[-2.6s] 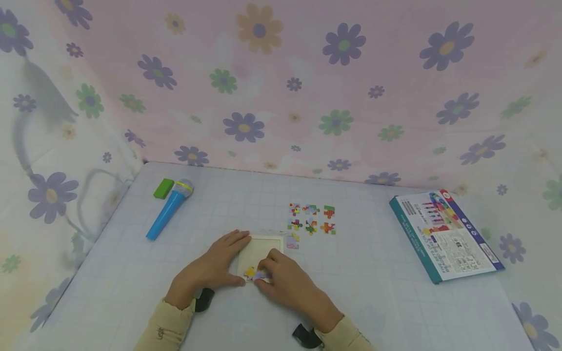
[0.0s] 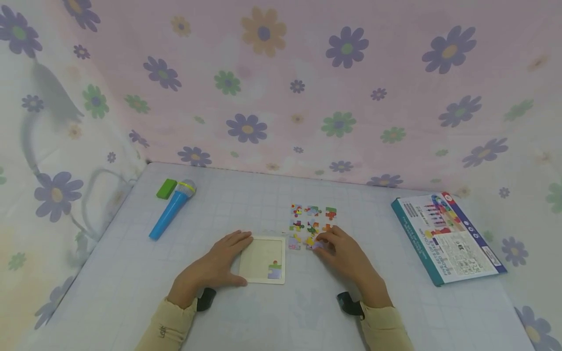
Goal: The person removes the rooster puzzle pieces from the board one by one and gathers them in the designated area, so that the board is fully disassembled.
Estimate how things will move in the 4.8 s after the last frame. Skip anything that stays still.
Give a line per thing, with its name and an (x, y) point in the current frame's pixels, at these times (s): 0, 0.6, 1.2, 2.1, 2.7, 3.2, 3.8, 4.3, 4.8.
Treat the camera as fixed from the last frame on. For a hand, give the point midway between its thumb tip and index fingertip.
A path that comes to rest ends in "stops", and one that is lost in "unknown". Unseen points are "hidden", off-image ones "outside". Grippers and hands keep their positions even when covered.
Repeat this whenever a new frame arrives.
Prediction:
right hand: (321, 249) (321, 249) (320, 249) (320, 248) (321, 248) (320, 249) (320, 249) (302, 257) (280, 272)

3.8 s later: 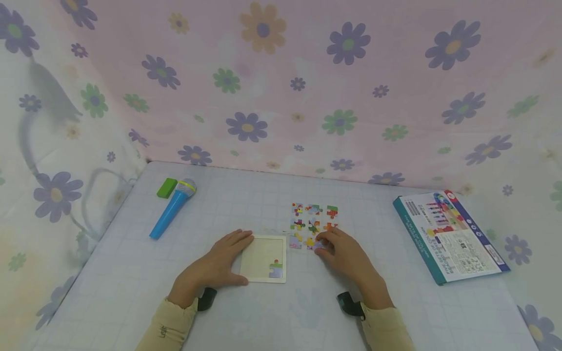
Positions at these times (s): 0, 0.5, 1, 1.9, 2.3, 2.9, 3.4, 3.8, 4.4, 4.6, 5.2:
green and purple corner puzzle piece: (276, 269) (276, 269) (276, 269) (276, 270) (275, 269) (275, 270) (276, 270) (277, 271) (285, 270) (295, 268) (330, 249)
right hand: (321, 248) (303, 256) (281, 271) (279, 274) (279, 273) (278, 271) (278, 271) (279, 272) (289, 271) (298, 270) (334, 252)

